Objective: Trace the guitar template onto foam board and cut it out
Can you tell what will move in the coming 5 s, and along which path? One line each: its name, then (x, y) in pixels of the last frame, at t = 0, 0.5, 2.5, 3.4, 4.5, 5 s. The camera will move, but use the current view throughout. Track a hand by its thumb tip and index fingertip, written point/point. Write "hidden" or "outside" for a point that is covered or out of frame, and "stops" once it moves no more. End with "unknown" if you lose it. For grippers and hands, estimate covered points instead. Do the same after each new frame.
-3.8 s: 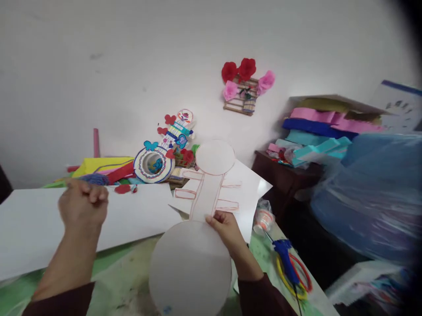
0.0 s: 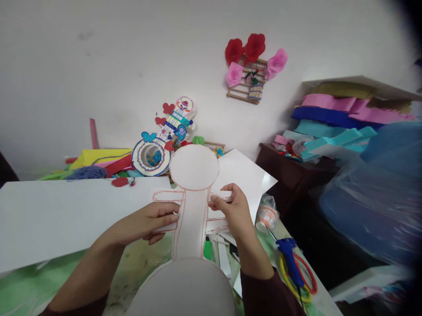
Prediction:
white foam board guitar cutout: (189, 245) (187, 245) (183, 247) (177, 230) (212, 207) (208, 207)
right hand: (212, 195)/(223, 191) (212, 195)/(222, 192) (215, 190)/(218, 189) (201, 216)/(198, 219) (220, 203)/(224, 212) (216, 204)/(220, 212)

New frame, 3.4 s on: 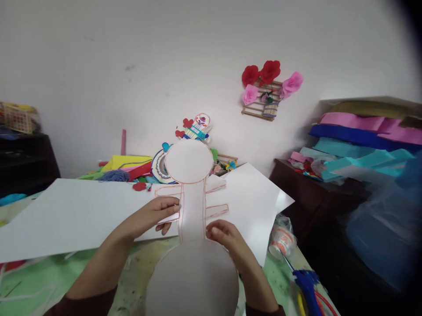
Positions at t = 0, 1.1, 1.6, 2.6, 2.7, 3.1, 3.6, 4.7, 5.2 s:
white foam board guitar cutout: (193, 238) (225, 220) (220, 220) (196, 252) stops
left hand: (182, 209)/(177, 219) (148, 178)/(142, 179) (166, 184)/(165, 190) (192, 205)/(194, 204) (199, 213)/(202, 213) (207, 223)/(211, 233) (161, 194)/(159, 199) (184, 200)/(216, 208) (186, 200)/(218, 211)
right hand: (212, 228)/(208, 232) (230, 218)/(235, 228) (226, 219)/(230, 227) (213, 228)/(212, 234) (218, 221)/(214, 222) (208, 228)/(198, 232) (171, 298)/(162, 286) (215, 226)/(211, 221) (218, 225)/(215, 227)

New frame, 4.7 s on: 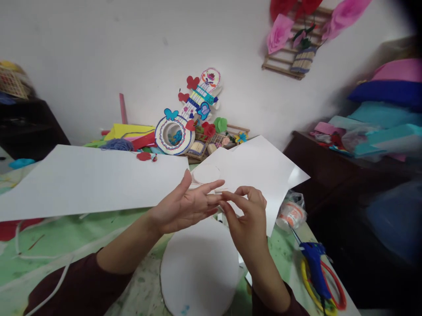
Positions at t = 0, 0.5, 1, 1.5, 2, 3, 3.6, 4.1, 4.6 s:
white foam board guitar cutout: (203, 228) (203, 228) (203, 228) (203, 228) (203, 228) (203, 228) (202, 223) (170, 217) (204, 234)
left hand: (190, 169)/(228, 181) (192, 170)/(230, 184) (193, 166)/(222, 178) (216, 197)/(243, 208) (221, 196)/(241, 201) (199, 189)/(200, 190) (186, 211)/(181, 219) (176, 180)/(194, 185) (207, 212)/(204, 224)
right hand: (226, 200)/(222, 193) (230, 198)/(226, 200) (252, 189)/(248, 193) (220, 205)/(216, 199) (228, 202)/(220, 202) (249, 192)/(246, 200) (222, 224)/(220, 222) (212, 227)/(212, 225) (297, 183)/(252, 180)

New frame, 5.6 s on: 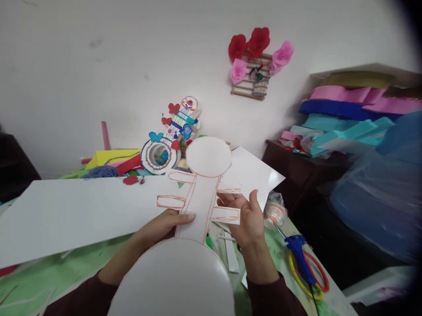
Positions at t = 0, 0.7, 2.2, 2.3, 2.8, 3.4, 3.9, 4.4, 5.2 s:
white foam board guitar cutout: (191, 233) (197, 232) (200, 238) (196, 235) (194, 235) (192, 234) (191, 234) (194, 236) (192, 233)
left hand: (198, 217)/(203, 225) (201, 217)/(203, 228) (201, 225)/(196, 239) (198, 221)/(191, 237) (199, 221)/(192, 237) (199, 219)/(195, 233) (196, 218)/(189, 235) (200, 222)/(194, 236) (197, 216)/(191, 230)
right hand: (256, 187)/(230, 189) (261, 189)/(229, 186) (257, 190)/(250, 193) (262, 189)/(257, 193) (232, 211)/(224, 195) (225, 215)/(217, 199) (224, 210)/(219, 198) (228, 208)/(224, 197) (216, 214)/(214, 202)

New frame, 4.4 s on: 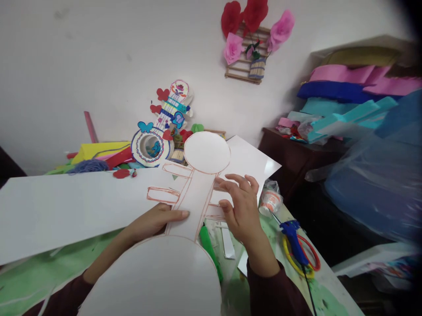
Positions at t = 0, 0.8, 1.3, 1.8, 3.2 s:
white foam board guitar cutout: (183, 231) (181, 227) (125, 152) (195, 205) (210, 137)
left hand: (192, 214)/(187, 228) (189, 208)/(184, 222) (151, 179)/(149, 190) (163, 191)/(175, 179) (166, 182)/(183, 188)
right hand: (222, 199)/(217, 187) (208, 206)/(207, 192) (230, 193)/(233, 197) (244, 183)/(215, 185) (215, 190)/(208, 187)

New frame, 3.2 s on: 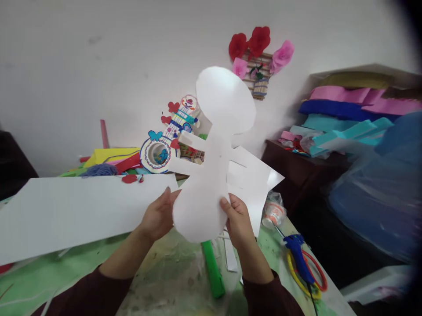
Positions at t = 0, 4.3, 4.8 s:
white foam board guitar cutout: (218, 149) (179, 214) (238, 178)
left hand: (176, 189)/(191, 195) (157, 202)/(163, 206) unknown
right hand: (221, 198)/(215, 196) (225, 196)/(243, 175) (237, 195)/(237, 184)

